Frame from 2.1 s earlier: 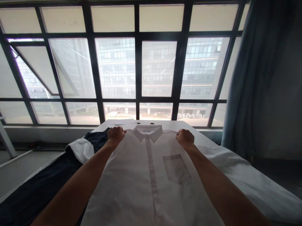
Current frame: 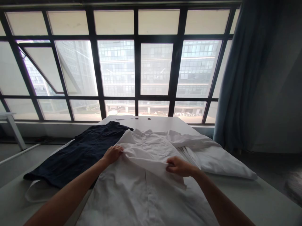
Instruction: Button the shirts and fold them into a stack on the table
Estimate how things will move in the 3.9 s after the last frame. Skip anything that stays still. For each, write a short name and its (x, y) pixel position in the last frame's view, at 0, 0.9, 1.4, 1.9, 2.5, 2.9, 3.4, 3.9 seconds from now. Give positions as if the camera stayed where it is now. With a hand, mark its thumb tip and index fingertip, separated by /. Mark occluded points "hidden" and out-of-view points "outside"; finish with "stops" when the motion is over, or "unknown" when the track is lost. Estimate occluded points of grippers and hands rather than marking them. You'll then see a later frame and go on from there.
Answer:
white long-sleeved shirt: (147, 177) (144, 178) (145, 174) (148, 165) (147, 163) (147, 165) (148, 168) (147, 165)
left hand: (122, 151)/(123, 151) (112, 149)/(117, 150) (120, 145)/(120, 146) (126, 132)/(124, 134) (123, 130)/(122, 133) (129, 138)/(129, 134) (129, 136)/(124, 132) (126, 146)/(123, 141)
right hand: (166, 170)/(170, 171) (166, 199)/(165, 189) (161, 176)/(168, 183) (165, 178)/(164, 175) (166, 175)/(162, 172) (151, 174)/(150, 164) unknown

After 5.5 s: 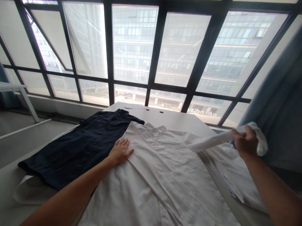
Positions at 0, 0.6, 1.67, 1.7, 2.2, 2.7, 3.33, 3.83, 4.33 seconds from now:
white long-sleeved shirt: (151, 176) (155, 196) (153, 190) (152, 190) (152, 179) (150, 169) (153, 179) (162, 196) (165, 193)
left hand: (133, 150)/(131, 142) (137, 169)/(134, 157) (136, 176)/(135, 176) (139, 175)/(139, 174) outside/(158, 184) (147, 210)/(159, 191) (147, 187)/(149, 172) (113, 173)/(106, 169) unknown
right hand: (231, 127)/(236, 121) (176, 180)/(168, 171) (176, 181)/(172, 183) (174, 181)/(171, 182) (169, 149)/(170, 142) (170, 136)/(173, 133) (178, 149)/(179, 145) (208, 183)/(210, 174) (213, 199)/(208, 189)

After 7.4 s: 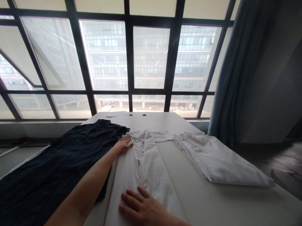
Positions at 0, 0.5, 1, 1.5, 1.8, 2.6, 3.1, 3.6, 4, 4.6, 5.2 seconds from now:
white long-sleeved shirt: (141, 176) (142, 178) (142, 178) (142, 178) (142, 191) (143, 199) (142, 180) (144, 178) (144, 180) (141, 182) (141, 182)
left hand: (133, 143)/(131, 138) (156, 147)/(154, 140) (155, 136)/(153, 131) (131, 176)/(132, 165) (110, 193)/(122, 180) outside (118, 180)/(109, 195) (120, 172)/(119, 168) (118, 195)/(115, 176) (143, 205)/(143, 185) (133, 218)/(134, 189)
right hand: (128, 225)/(118, 209) outside/(118, 210) (126, 223)/(118, 209) outside/(117, 211) (174, 178)/(163, 168) (174, 225)/(171, 219) (161, 167)/(164, 175) (162, 167)/(165, 163) (167, 187)/(168, 170) (150, 184)/(148, 168) (148, 192)/(150, 172)

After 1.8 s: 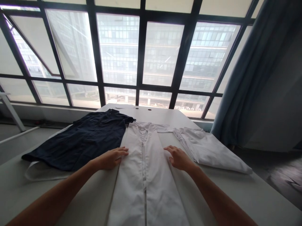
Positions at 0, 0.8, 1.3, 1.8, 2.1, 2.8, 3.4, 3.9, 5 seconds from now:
white long-sleeved shirt: (144, 166) (145, 165) (145, 156) (146, 155) (146, 156) (144, 156) (144, 156) (144, 156) (148, 161)
left hand: (121, 160)/(130, 154) (128, 180)/(127, 181) (129, 148)/(122, 159) (130, 147)/(128, 145) (128, 159)/(125, 150) (146, 166)/(146, 156) (138, 174)/(139, 160) (139, 140)/(136, 134) (142, 169)/(144, 157)
right hand: (170, 157)/(162, 150) (165, 173)/(164, 175) (161, 148)/(163, 154) (162, 148)/(164, 146) (164, 160)/(166, 152) (152, 156)/(151, 146) (150, 162)/(152, 151) (144, 142)/(148, 136) (161, 140)/(162, 145)

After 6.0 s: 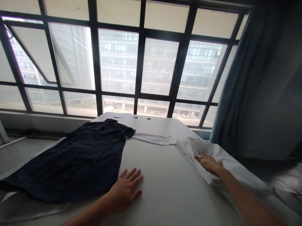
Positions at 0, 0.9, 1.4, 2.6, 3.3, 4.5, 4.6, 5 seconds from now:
navy short-sleeved shirt: (80, 160) (77, 159) (81, 178) (165, 172) hidden (149, 172) (146, 170) (151, 178)
white long-sleeved shirt: (24, 208) (24, 208) (24, 208) (63, 170) (86, 141) (87, 145) stops

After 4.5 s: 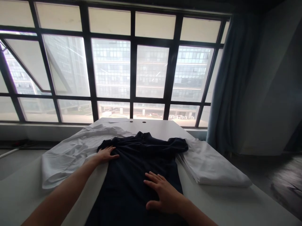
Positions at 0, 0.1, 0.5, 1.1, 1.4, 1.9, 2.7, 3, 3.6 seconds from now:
navy short-sleeved shirt: (139, 176) (138, 174) (142, 181) (141, 194) (141, 198) (139, 210) (139, 182) (140, 181) (141, 181)
right hand: (145, 212)/(142, 180) (147, 201)/(145, 176) (164, 176)/(165, 178) (178, 191)/(179, 186) (189, 213)/(188, 205) outside (136, 160)/(140, 162) (137, 158)/(140, 161) (142, 156)/(142, 159)

